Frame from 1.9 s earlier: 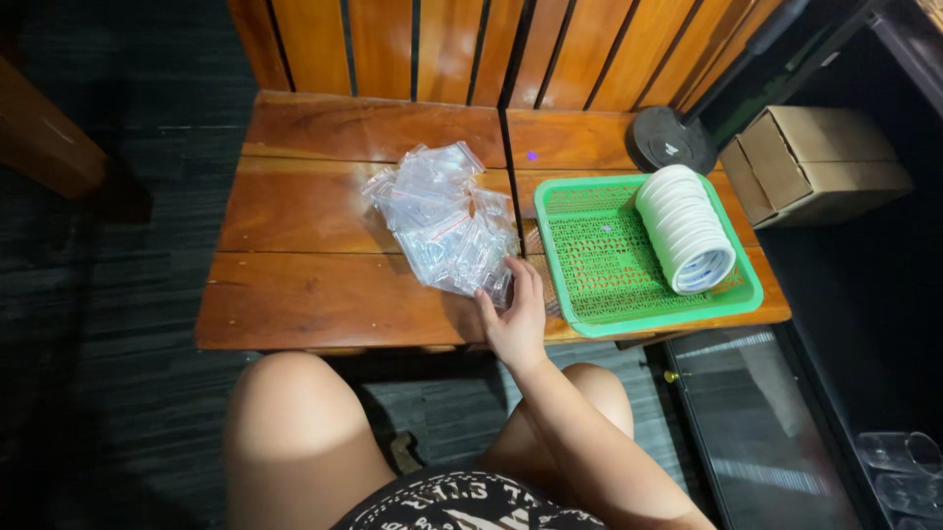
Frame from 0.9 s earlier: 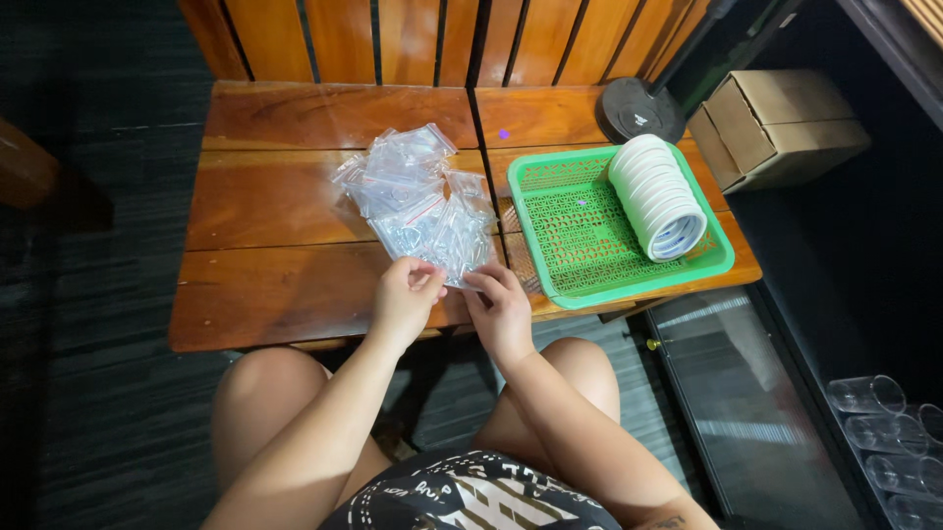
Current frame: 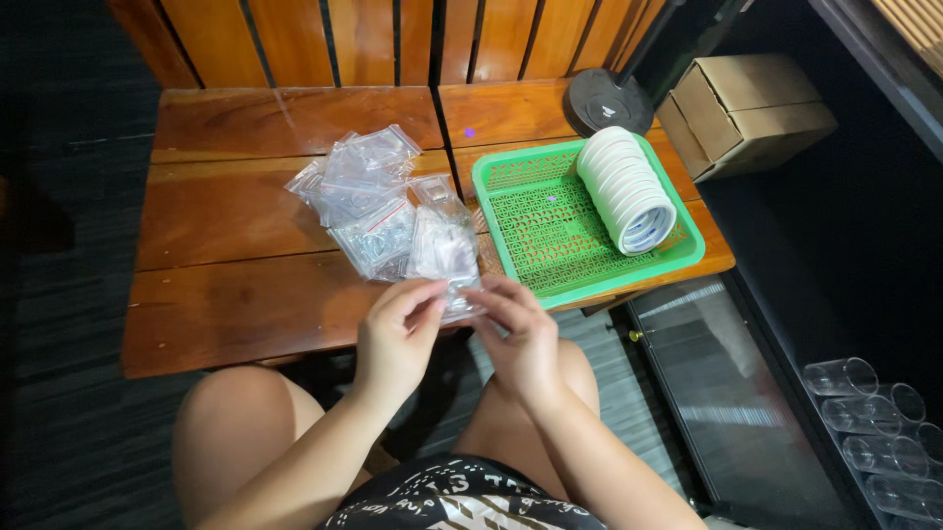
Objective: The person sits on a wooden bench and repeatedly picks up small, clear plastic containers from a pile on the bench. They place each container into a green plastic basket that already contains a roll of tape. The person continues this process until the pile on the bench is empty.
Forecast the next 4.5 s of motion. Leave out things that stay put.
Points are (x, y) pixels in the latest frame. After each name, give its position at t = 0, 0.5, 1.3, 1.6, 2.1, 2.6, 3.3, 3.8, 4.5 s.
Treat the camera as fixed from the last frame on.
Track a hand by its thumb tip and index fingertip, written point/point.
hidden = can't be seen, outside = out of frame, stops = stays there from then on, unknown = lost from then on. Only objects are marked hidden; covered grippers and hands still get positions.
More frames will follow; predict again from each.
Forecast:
small clear plastic packet: (445, 262) (530, 213) (507, 209) (506, 209) (501, 201) (503, 211) stops
left hand: (443, 302)/(446, 281) (535, 265)/(530, 234) (533, 227)/(536, 240) (527, 237)/(524, 246) (519, 231)/(519, 230) (420, 228)/(420, 221) (423, 291)/(421, 263) (425, 295)/(426, 271) (427, 294)/(429, 285)
right hand: (470, 315)/(468, 293) (550, 254)/(549, 237) (527, 230)/(527, 222) (524, 230)/(518, 225) (515, 232)/(512, 221) (503, 244)/(506, 235) (438, 297)/(449, 259) (440, 296)/(440, 272) (447, 292)/(440, 280)

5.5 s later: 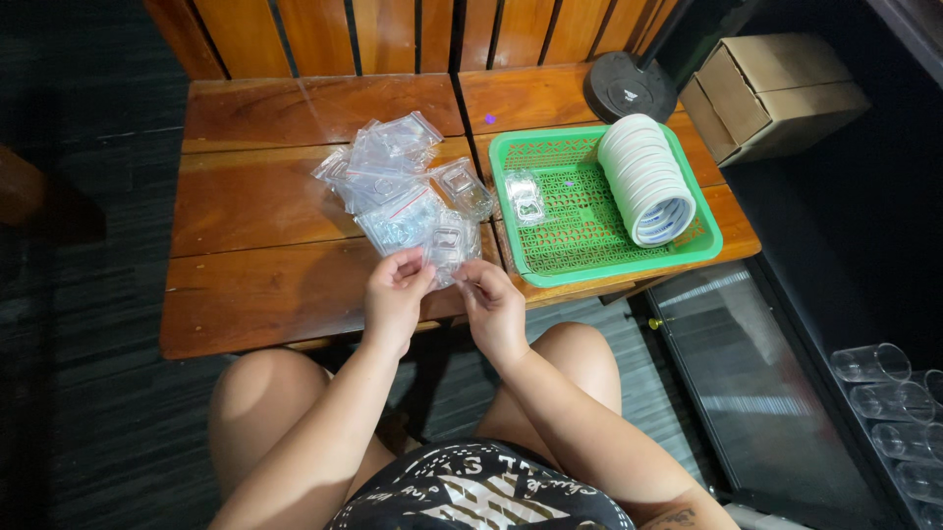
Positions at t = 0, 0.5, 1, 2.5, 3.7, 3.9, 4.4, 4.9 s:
small clear plastic packet: (449, 247) (471, 211) (535, 176) (530, 195) stops
small clear plastic packet: hidden hidden hidden (472, 265) (459, 237) stops
left hand: (432, 266)/(420, 251) (460, 252)/(451, 225) (534, 215)/(530, 195) (521, 192)/(522, 168) (443, 268)/(439, 250) (445, 264)/(441, 245) (445, 265)/(444, 243) (448, 268)/(448, 250)
right hand: (460, 280)/(457, 279) (482, 257)/(484, 234) (548, 212)/(553, 187) (550, 189)/(551, 168) (462, 280)/(467, 247) (462, 280)/(463, 252) stops

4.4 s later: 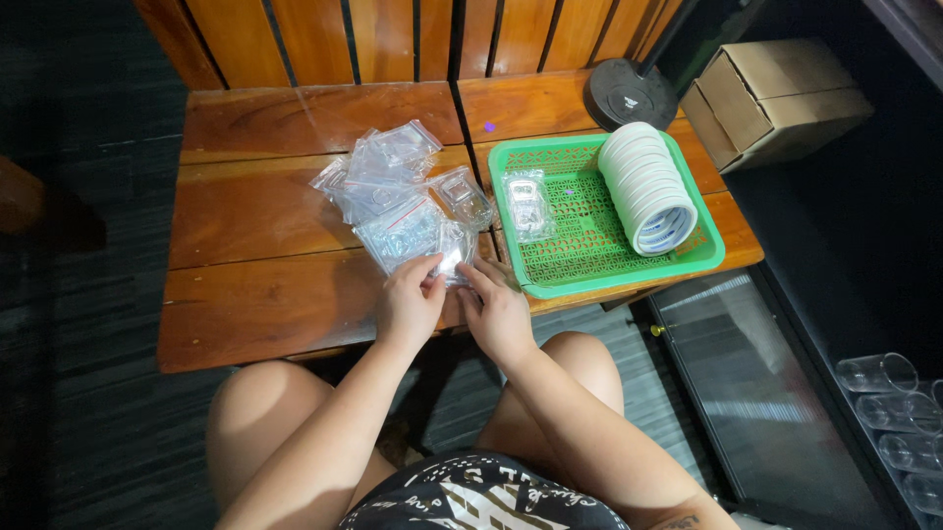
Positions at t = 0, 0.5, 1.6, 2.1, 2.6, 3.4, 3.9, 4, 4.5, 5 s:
small clear plastic packet: (455, 252) (454, 254) (452, 253) (521, 210) (535, 194) (527, 194) stops
left hand: (443, 276)/(441, 255) (445, 280)/(445, 261) (435, 279)/(430, 255) (507, 236)/(508, 212) (536, 219)/(525, 209) (541, 223)/(523, 223) (447, 210)/(448, 206) (412, 201)/(412, 197) (347, 180)/(344, 172) (363, 180)/(363, 170)
right hand: (459, 292)/(459, 266) (461, 291)/(459, 267) (470, 278)/(463, 259) (531, 231)/(538, 211) (551, 210)/(555, 190) (534, 211)/(537, 195) (500, 193)/(501, 178) (482, 195)/(482, 182) (408, 191)/(406, 180) (392, 189)/(388, 177)

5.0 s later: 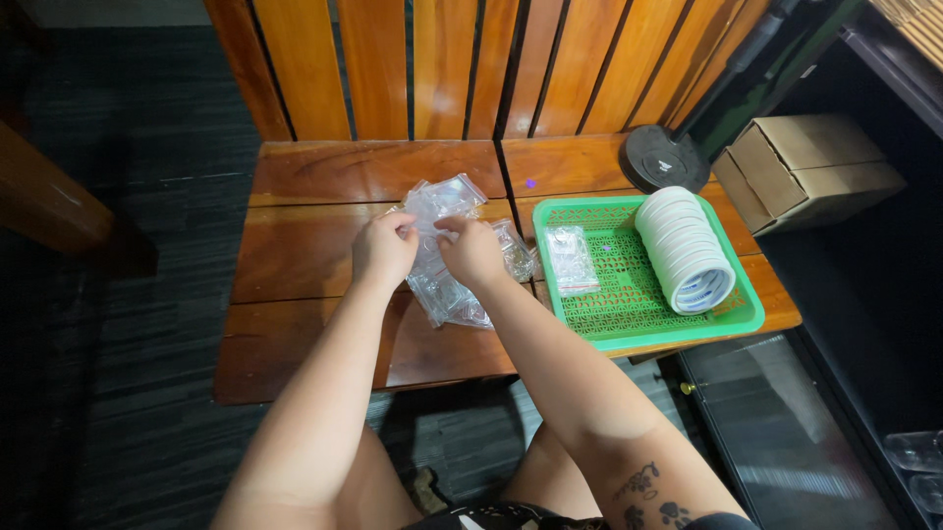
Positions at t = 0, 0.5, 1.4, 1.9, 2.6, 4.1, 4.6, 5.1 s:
small clear plastic packet: (426, 243) (431, 253) (460, 273) (513, 268) (582, 248) (575, 260) stops
left hand: (413, 231)/(414, 222) (415, 240)/(420, 225) (449, 248)/(440, 238) (490, 272)/(476, 262) (575, 275)/(566, 261) (547, 286)/(545, 273) (427, 298)/(425, 294) (419, 312)/(408, 305)
right hand: (439, 240)/(435, 228) (446, 243)/(442, 235) (474, 284)/(483, 250) (512, 292)/(527, 259) (588, 256)/(598, 240) (557, 256)/(561, 239) (502, 281)/(506, 266) (461, 326)/(464, 309)

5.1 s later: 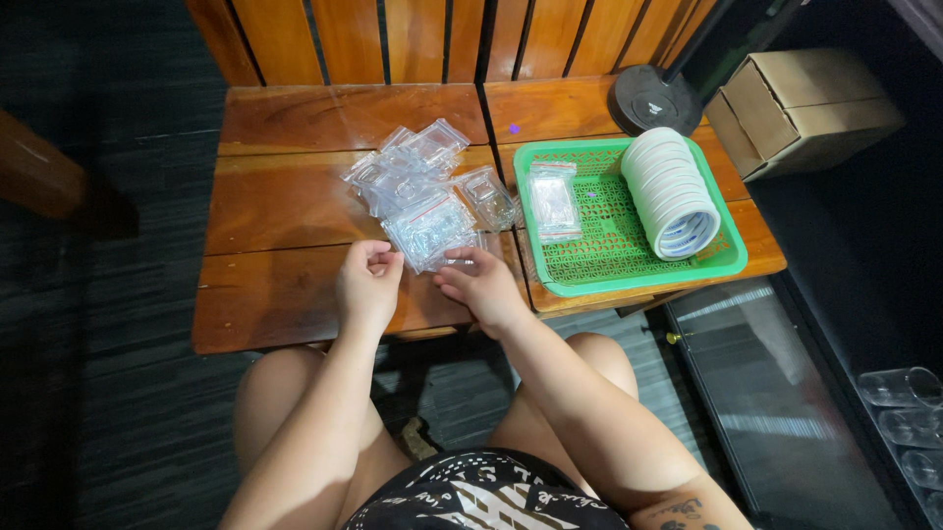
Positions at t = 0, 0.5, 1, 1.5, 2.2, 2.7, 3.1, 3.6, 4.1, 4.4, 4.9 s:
small clear plastic packet: (451, 255) (445, 252) (449, 260) (453, 268) (461, 282) (502, 223) (562, 181) (558, 192) (552, 192) (554, 195) (559, 197)
left hand: (399, 257)/(388, 251) (417, 266)/(403, 249) (412, 252)/(394, 246) (436, 275)/(423, 268) (448, 251)/(455, 258) (492, 219)/(491, 216) (561, 182)/(553, 175) (558, 206)/(561, 201) (569, 224)/(552, 216) (562, 227)/(550, 216) (444, 241)/(442, 233)
right hand: (441, 270)/(445, 254) (428, 267)/(430, 251) (438, 268)/(438, 273) (453, 278)/(472, 275) (441, 282)/(449, 277) (536, 227)/(544, 203) (576, 208)/(587, 184) (574, 205)/(580, 184) (570, 209)/(569, 191) (569, 204)/(577, 185) (495, 247)/(495, 233)

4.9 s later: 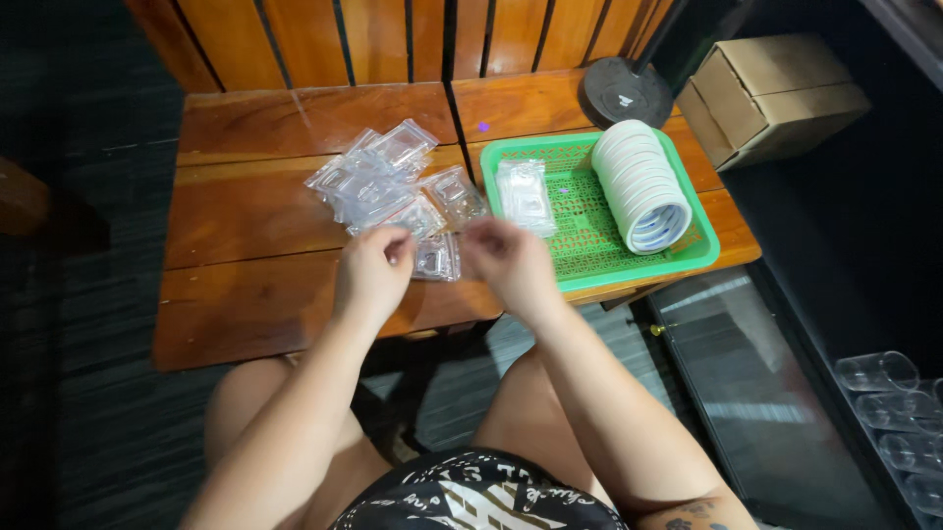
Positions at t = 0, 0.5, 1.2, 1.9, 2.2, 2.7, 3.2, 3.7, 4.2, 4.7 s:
small clear plastic packet: (433, 258) (428, 258) (429, 268) (426, 292) (424, 302) (461, 286) (530, 224) (530, 191) (526, 183) (522, 174)
left hand: (412, 244)/(410, 236) (415, 285)/(413, 271) (416, 291)/(405, 262) (391, 285)/(397, 261) (409, 266)/(403, 251) (447, 285)/(447, 260) (510, 239)/(499, 227) (520, 207)/(524, 198) (524, 201)/(521, 206) (523, 191)/(519, 196)
right hand: (463, 249)/(462, 234) (436, 286)/(435, 258) (455, 280)/(455, 271) (433, 304)/(445, 277) (427, 315)/(439, 288) (493, 271)/(507, 244) (525, 249)/(538, 230) (545, 197)/(551, 181) (537, 198)/(548, 173) (525, 187)/(526, 168)

